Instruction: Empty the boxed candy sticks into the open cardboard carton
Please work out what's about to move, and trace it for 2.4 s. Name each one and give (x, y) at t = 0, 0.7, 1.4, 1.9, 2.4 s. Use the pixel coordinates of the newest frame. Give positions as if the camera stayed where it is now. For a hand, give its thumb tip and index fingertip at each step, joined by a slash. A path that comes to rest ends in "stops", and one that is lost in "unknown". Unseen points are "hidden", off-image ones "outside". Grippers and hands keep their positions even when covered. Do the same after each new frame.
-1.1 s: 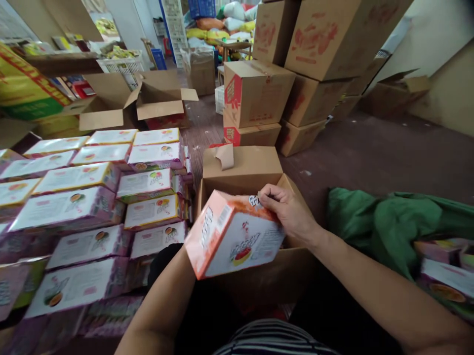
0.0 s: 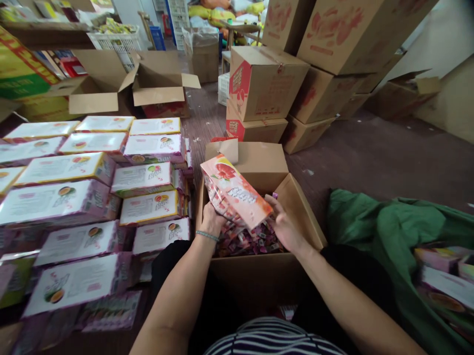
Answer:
orange grapefruit candy box: (236, 192) (262, 201) (262, 199) (272, 201) (271, 222)
right hand: (270, 215)/(264, 199) (283, 215)/(292, 186) (289, 211)/(296, 187) (298, 217)/(308, 184) (298, 211)/(298, 205)

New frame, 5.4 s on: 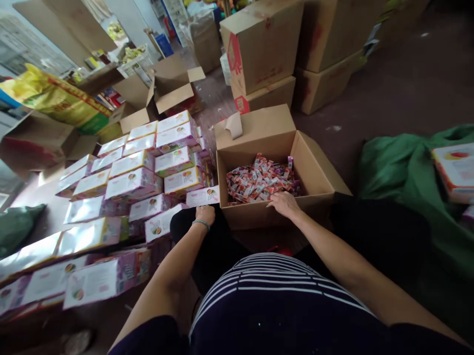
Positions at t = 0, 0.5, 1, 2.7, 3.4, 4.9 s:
purple passion fruit candy box: (165, 224) (165, 224) (165, 224) (232, 178) (238, 183) hidden
left hand: (210, 213)/(211, 216) (189, 236)/(195, 236) (195, 202)/(194, 196) (230, 156)/(234, 151) (230, 168)/(232, 168) unknown
right hand: (267, 204)/(271, 204) (273, 206)/(278, 207) (273, 217)/(274, 214) (248, 156)/(256, 160) (245, 190)/(253, 195) unknown

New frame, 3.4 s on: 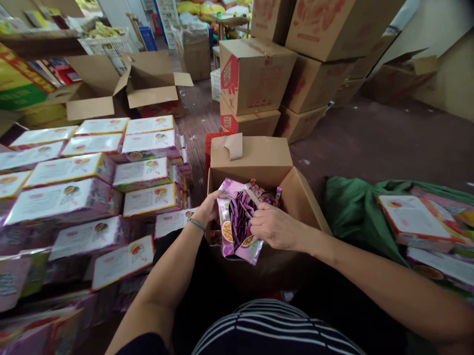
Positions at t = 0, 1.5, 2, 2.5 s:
purple passion fruit candy box: (240, 221) hidden (251, 197) (252, 190)

